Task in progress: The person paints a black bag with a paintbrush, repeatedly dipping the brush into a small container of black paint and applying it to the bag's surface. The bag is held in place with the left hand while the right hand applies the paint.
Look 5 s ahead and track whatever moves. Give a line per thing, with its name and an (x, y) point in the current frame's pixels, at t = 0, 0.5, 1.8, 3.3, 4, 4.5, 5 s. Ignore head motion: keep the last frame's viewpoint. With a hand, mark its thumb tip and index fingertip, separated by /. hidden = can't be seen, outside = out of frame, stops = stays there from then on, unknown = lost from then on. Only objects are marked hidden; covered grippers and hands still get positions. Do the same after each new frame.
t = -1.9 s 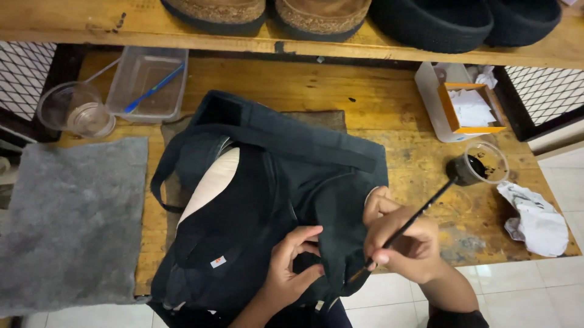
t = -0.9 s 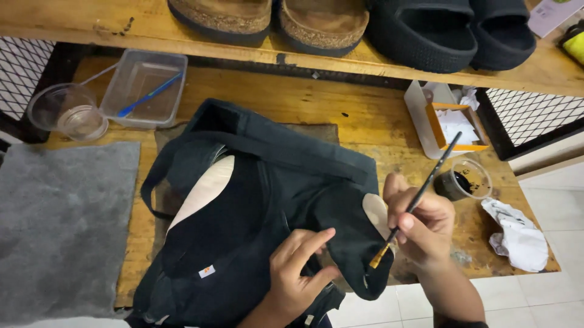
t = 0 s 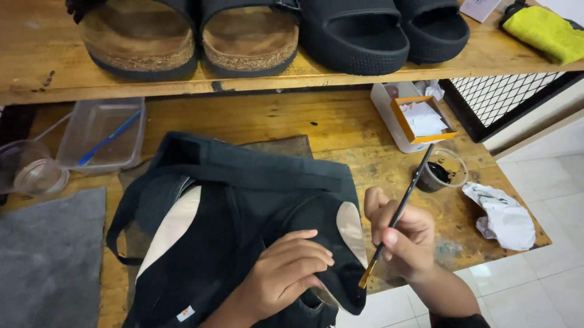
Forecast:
thin black paintbrush: (397, 216) (384, 224) (384, 230) (386, 227) (400, 243) (399, 239) (396, 243)
right hand: (383, 232)/(376, 243) (372, 241)/(362, 250) (370, 248)/(364, 257) (374, 249)/(366, 258) (376, 271)/(375, 272) (375, 264)/(375, 266) (371, 271)/(374, 269)

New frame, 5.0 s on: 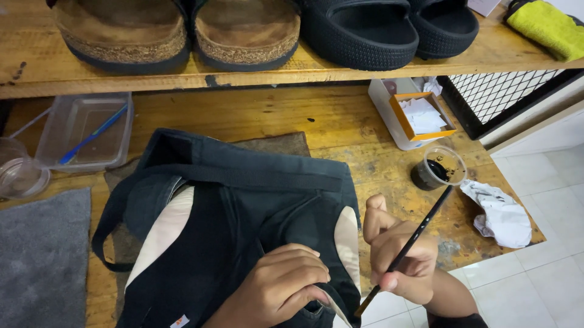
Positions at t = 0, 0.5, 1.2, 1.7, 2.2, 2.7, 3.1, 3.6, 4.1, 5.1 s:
thin black paintbrush: (404, 251) (399, 244) (396, 244) (397, 241) (390, 239) (414, 252) (415, 259) (404, 258) (392, 275) (407, 267)
left hand: (334, 292)/(325, 285) (335, 293)/(326, 286) (335, 293)/(325, 288) (336, 296)/(326, 286) (335, 295)/(326, 287) (329, 291)/(326, 282) (328, 295)/(327, 283) (326, 286)/(327, 286) (324, 283)/(311, 297) (325, 284)/(312, 299)
right hand: (380, 282)/(381, 277) (376, 270)/(374, 268) (374, 269)/(374, 268) (375, 268)/(372, 267) (369, 263)/(365, 264) (395, 278)/(388, 277) (392, 289)/(383, 287) (385, 290)/(372, 288) (365, 306)/(362, 303) (375, 297)/(375, 292)

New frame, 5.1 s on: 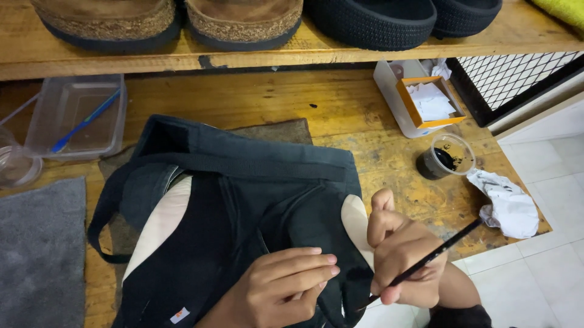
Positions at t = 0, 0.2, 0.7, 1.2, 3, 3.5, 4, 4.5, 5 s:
thin black paintbrush: (417, 266) (408, 280) (409, 280) (446, 271) (365, 321) (419, 256) (465, 200) (506, 151) (490, 148)
black bag with cream patches: (234, 231) (233, 231) (233, 231) (236, 232) (238, 242) (237, 242) (241, 243) (240, 234) (242, 238)
left hand: (328, 279)/(315, 294) (328, 279)/(314, 296) (327, 280)/(313, 295) (325, 278)/(314, 293) (325, 282)/(298, 310) (324, 283)/(297, 311) (327, 285)/(300, 306) (320, 281)/(311, 294) (323, 283)/(315, 295)
right hand: (383, 298)/(381, 290) (376, 310)/(375, 302) (375, 307)/(371, 297) (405, 299)/(392, 293) (444, 274)/(449, 284) (458, 305)/(463, 294) (499, 247)/(502, 271) (481, 147)/(483, 165) (470, 144)/(472, 166)

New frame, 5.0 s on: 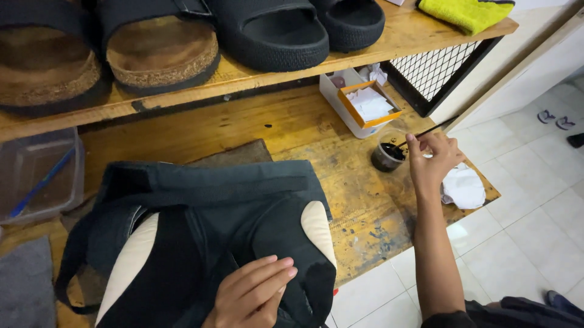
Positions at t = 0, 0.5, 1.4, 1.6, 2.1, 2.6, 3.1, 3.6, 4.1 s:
thin black paintbrush: (425, 133) (422, 131) (419, 131) (420, 130) (421, 130) (440, 143) (342, 244) (339, 253) (343, 261)
left hand: (288, 281)/(283, 294) (295, 282)/(284, 299) (290, 281)/(291, 292) (291, 282)/(294, 290) (291, 282)/(288, 296) (296, 290)/(282, 305) (291, 291)/(282, 302) (292, 288)/(274, 307) (292, 285)/(273, 308)
right hand: (408, 133)/(415, 151) (404, 134)/(409, 148) (402, 135)/(408, 148) (402, 135)/(408, 148) (404, 134)/(409, 150) (433, 144)/(425, 162) (326, 277)/(320, 277) (317, 288)/(317, 287) (320, 298)/(320, 294)

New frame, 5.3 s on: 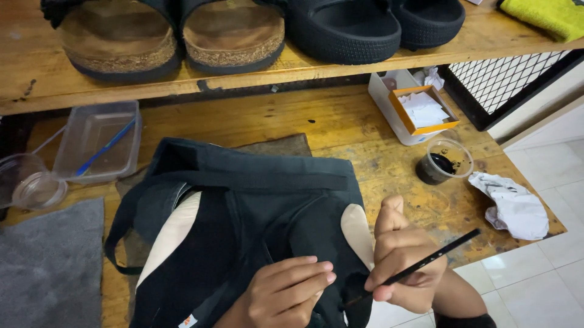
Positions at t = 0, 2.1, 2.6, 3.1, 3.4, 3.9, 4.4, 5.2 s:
thin black paintbrush: (411, 270) (374, 318) (379, 322) (386, 327) (419, 324) outside (571, 170) (528, 156)
left hand: (327, 286)/(311, 302) (331, 285)/(318, 298) (329, 284)/(307, 303) (328, 285)/(309, 303) (328, 287)/(309, 305) (332, 288)/(312, 303) (335, 292)/(336, 292) (339, 289)/(344, 293)
right hand: (376, 295)/(369, 287) (409, 271)/(416, 287) (418, 255)/(420, 270) (421, 236)/(428, 229) (393, 263)/(395, 249) (436, 309)/(417, 308) (569, 160)/(548, 172) (504, 153)/(500, 172)

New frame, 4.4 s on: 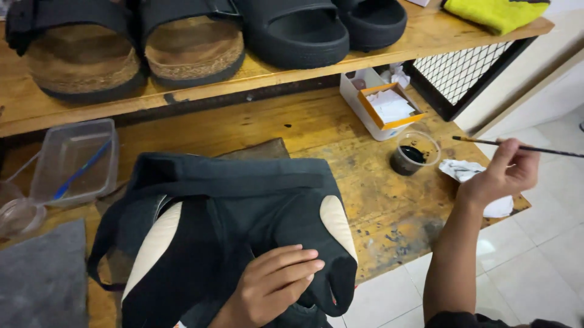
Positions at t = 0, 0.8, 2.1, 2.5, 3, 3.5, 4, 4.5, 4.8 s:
thin black paintbrush: (520, 148) (483, 139) (380, 310) (375, 313) (413, 219) (446, 137) (443, 136) (451, 137) (445, 136)
black bag with cream patches: (226, 248) (230, 238) stops
right hand: (517, 139)/(502, 151) (462, 138)/(462, 156) (443, 306)/(475, 301) (448, 291)/(454, 296) (486, 216)/(492, 211) (426, 140)/(431, 155) (423, 141)/(430, 156) (432, 138)/(437, 155) (425, 141)/(432, 158)

